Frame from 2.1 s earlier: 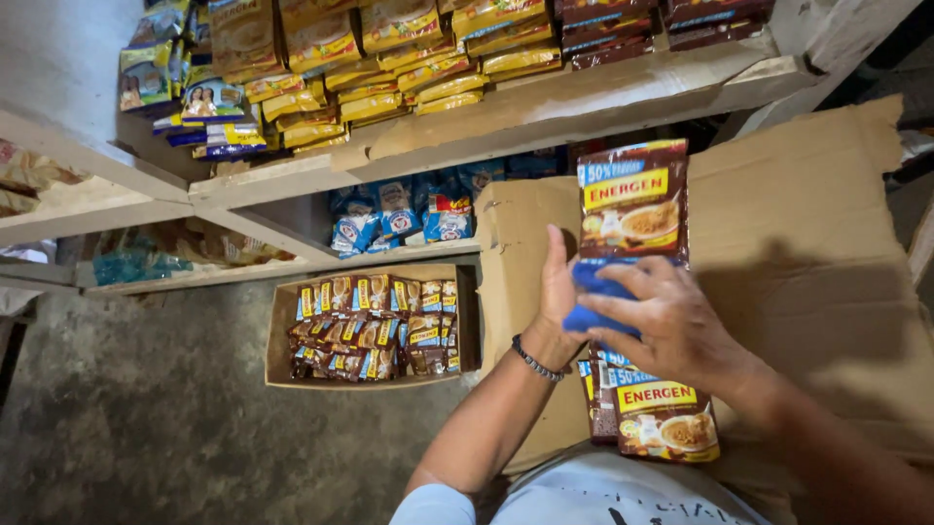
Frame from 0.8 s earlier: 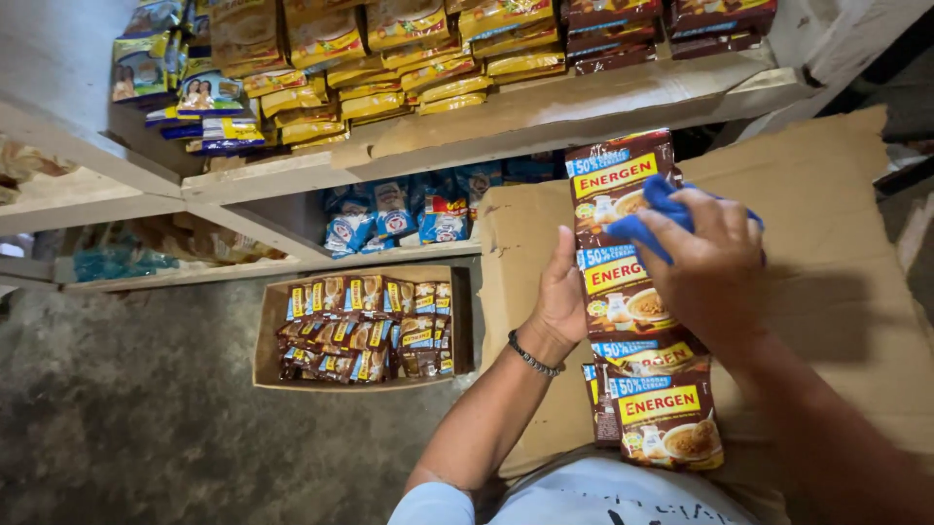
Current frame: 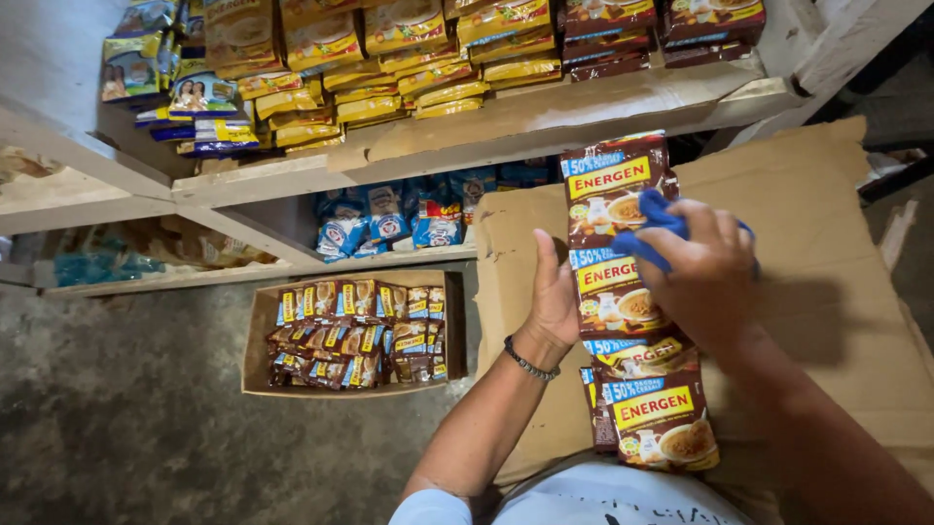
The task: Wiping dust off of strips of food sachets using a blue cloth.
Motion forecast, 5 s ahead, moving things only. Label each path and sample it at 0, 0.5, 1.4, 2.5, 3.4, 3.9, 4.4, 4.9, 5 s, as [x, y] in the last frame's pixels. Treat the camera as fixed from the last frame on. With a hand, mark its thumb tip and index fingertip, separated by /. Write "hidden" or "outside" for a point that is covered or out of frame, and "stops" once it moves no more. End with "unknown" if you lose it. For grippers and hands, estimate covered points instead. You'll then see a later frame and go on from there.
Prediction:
blue cloth: [674, 233] [630, 239] [712, 227] [681, 211] [689, 308] [707, 322] [659, 289] [726, 291] [728, 289]
left hand: [535, 238]/[610, 232] [540, 240]/[609, 240] [598, 264]/[630, 259] [567, 246]/[617, 258] [571, 225]/[626, 226] [629, 282]/[637, 260] [597, 250]/[621, 260] [598, 241]/[628, 253] [597, 239]/[631, 253]
right hand: [639, 256]/[636, 242] [595, 259]/[593, 244] [698, 222]/[707, 200] [654, 225]/[661, 208] [675, 338]/[679, 310] [668, 329]/[680, 306] [625, 287]/[637, 271] [680, 290]/[693, 280] [686, 289]/[701, 282]

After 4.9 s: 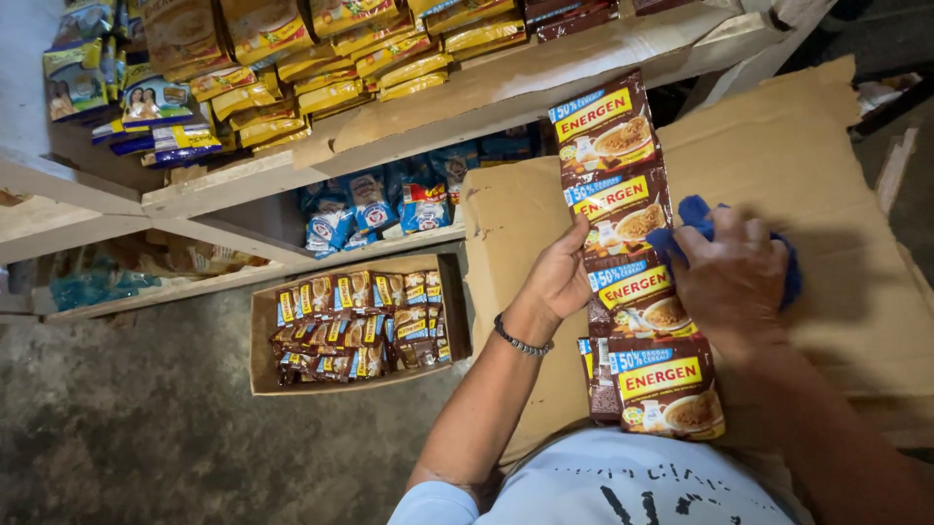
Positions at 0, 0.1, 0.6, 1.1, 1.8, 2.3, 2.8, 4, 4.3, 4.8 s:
blue cloth: [715, 245] [717, 243] [615, 251] [624, 158] [648, 315] [730, 331] [654, 276] [697, 289] [706, 291] [708, 312]
strip of brown Energen sachets: [628, 255] [629, 253] [625, 251] [624, 259] [630, 245] [642, 283] [623, 296] [683, 243] [618, 230] [588, 250]
left hand: [580, 207]/[612, 216] [578, 205]/[615, 216] [543, 200]/[597, 210] [533, 198]/[601, 199] [565, 188]/[591, 179] [624, 293]/[638, 270] [578, 263]/[618, 274] [588, 298]/[612, 293] [554, 294]/[579, 291] [536, 301]/[557, 277]
right hand: [668, 249]/[680, 238] [674, 248]/[689, 239] [576, 263]/[590, 256] [584, 175]/[597, 163] [633, 336]/[630, 314] [709, 357]/[699, 325] [640, 266]/[645, 242] [707, 255]/[669, 203] [657, 246]/[644, 228] [706, 267]/[656, 263]

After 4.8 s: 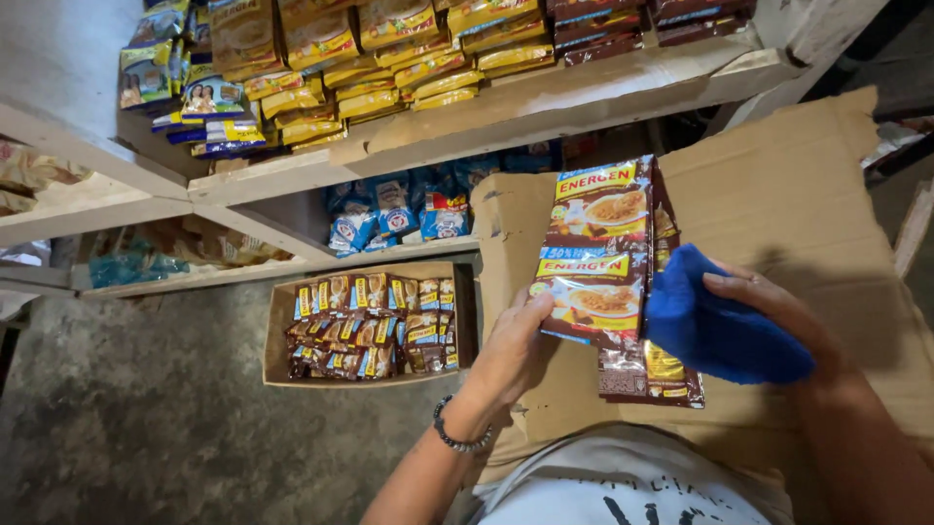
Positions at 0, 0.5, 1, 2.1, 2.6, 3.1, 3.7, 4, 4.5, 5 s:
blue cloth: [712, 324] [696, 310] [711, 357] [696, 335] [805, 268] [631, 277] [673, 258] [683, 265] [683, 262] [645, 255]
strip of brown Energen sachets: [598, 255] [593, 258] [625, 286] [600, 286] [616, 274] [623, 254] [628, 267] stops
left hand: [545, 300]/[567, 280] [555, 330]/[553, 311] [596, 383]/[579, 370] [558, 291]/[585, 288] [590, 283]/[615, 281] [557, 250]/[618, 251] [593, 257]/[632, 267] [596, 245]/[645, 248] [607, 240]/[659, 252] [577, 242]/[628, 248]
right hand: [712, 280]/[664, 275] [725, 264]/[703, 268] [702, 298]/[665, 283] [666, 316]/[640, 293] [842, 235]/[810, 203] [627, 307]/[642, 253] [654, 279]/[661, 242] [684, 269]/[704, 233] [675, 270]/[694, 238] [643, 287]/[649, 256]

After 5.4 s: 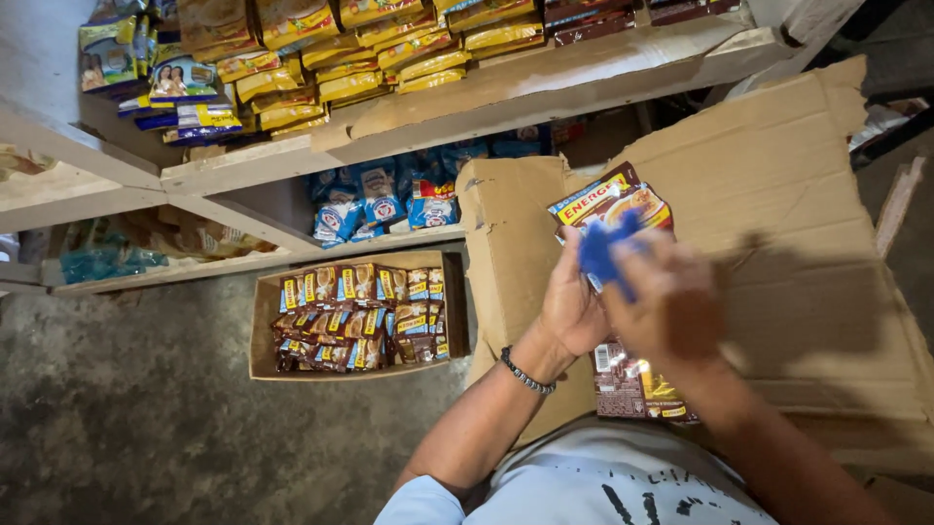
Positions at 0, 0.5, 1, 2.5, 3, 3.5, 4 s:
blue cloth: [607, 251] [680, 211] [606, 301] [676, 314] [688, 345] [747, 331] [820, 387]
strip of brown Energen sachets: [620, 251] [620, 253] [632, 239] [611, 269] [615, 278] [606, 312] [601, 347]
left hand: [563, 229]/[621, 238] [593, 229]/[630, 234] [566, 217]/[616, 238] [583, 259]/[565, 248] [591, 261]/[573, 254] [573, 301]/[581, 259] [545, 371]/[576, 283]
right hand: [611, 282]/[621, 247] [657, 231]/[676, 200] [588, 327]/[584, 293] [665, 316]/[653, 286] [682, 359]/[654, 330] [750, 354]/[723, 304] [799, 384]/[737, 289]

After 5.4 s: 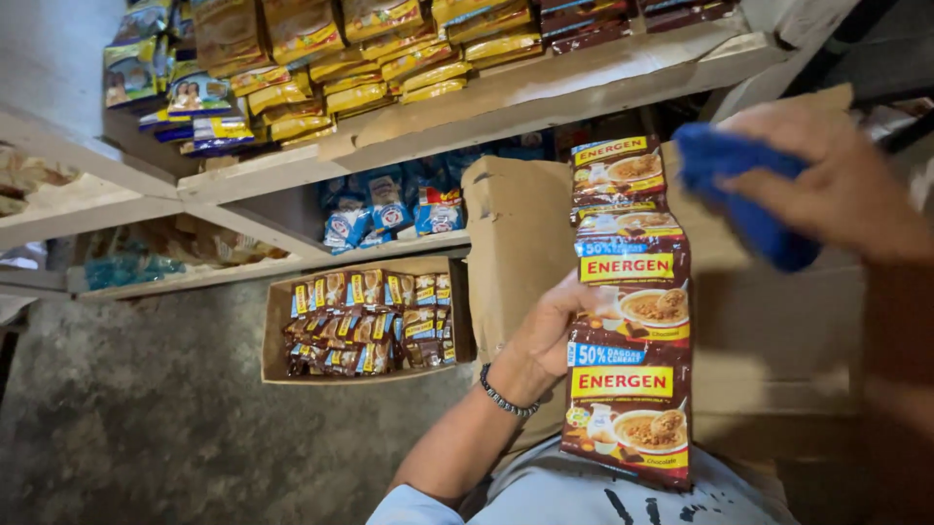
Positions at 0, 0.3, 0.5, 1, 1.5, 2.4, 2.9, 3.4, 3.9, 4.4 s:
blue cloth: [741, 187] [604, 255] [585, 310] [609, 232] [579, 316] [600, 280] [627, 256] [669, 252] [685, 282] [699, 257]
strip of brown Energen sachets: [630, 306] [617, 307] [612, 303] [621, 307] [615, 302] [617, 296] [620, 296] [616, 293] [620, 301] [622, 307]
left hand: [600, 303]/[624, 266] [531, 234]/[605, 246] [516, 232]/[599, 239] [529, 242]/[610, 247] [503, 235]/[584, 244] [542, 235]/[620, 234] [532, 247]/[606, 251] [564, 242]/[617, 239] [556, 244]/[616, 247] [584, 237]/[627, 240]
right hand: [734, 186]/[716, 141] [610, 287]/[588, 246] [592, 353]/[558, 327] [611, 251]/[601, 223] [565, 348]/[543, 321] [571, 317]/[553, 287] [604, 295]/[584, 264] [673, 266]/[668, 231] [692, 308]/[668, 273] [694, 261]/[690, 228]

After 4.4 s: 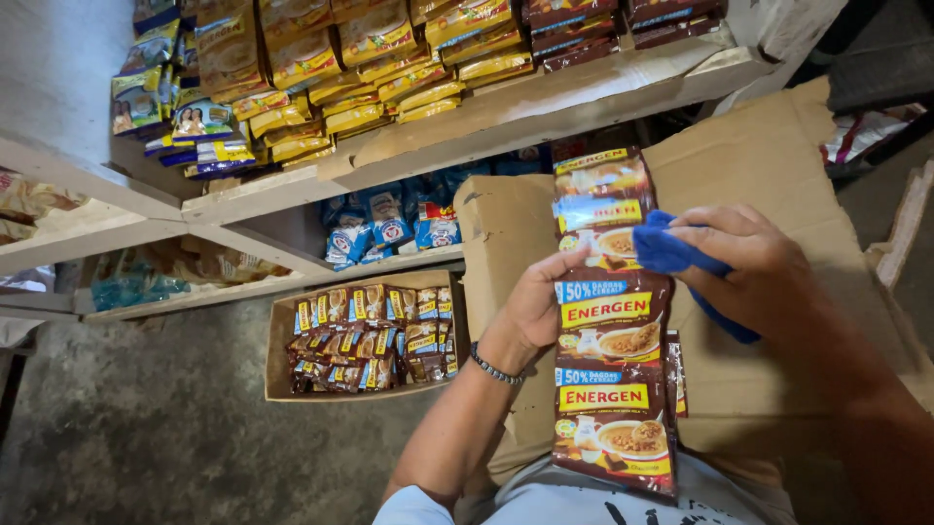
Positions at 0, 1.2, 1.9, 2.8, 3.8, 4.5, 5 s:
blue cloth: [683, 262] [650, 249] [586, 277] [588, 282] [612, 265] [677, 218] [679, 243]
strip of brown Energen sachets: [611, 314] [607, 309] [621, 311] [611, 312] [624, 335] [634, 339] [630, 340]
left hand: [572, 246]/[614, 247] [489, 229]/[590, 220] [508, 241]/[585, 245] [502, 236]/[580, 228] [500, 225]/[588, 223] [526, 234]/[624, 237] [623, 298]/[640, 273]
right hand: [679, 267]/[673, 235] [631, 295]/[609, 265] [563, 307]/[550, 277] [557, 316]/[541, 286] [578, 307]/[566, 276] [659, 222]/[676, 198] [669, 255]/[669, 225]

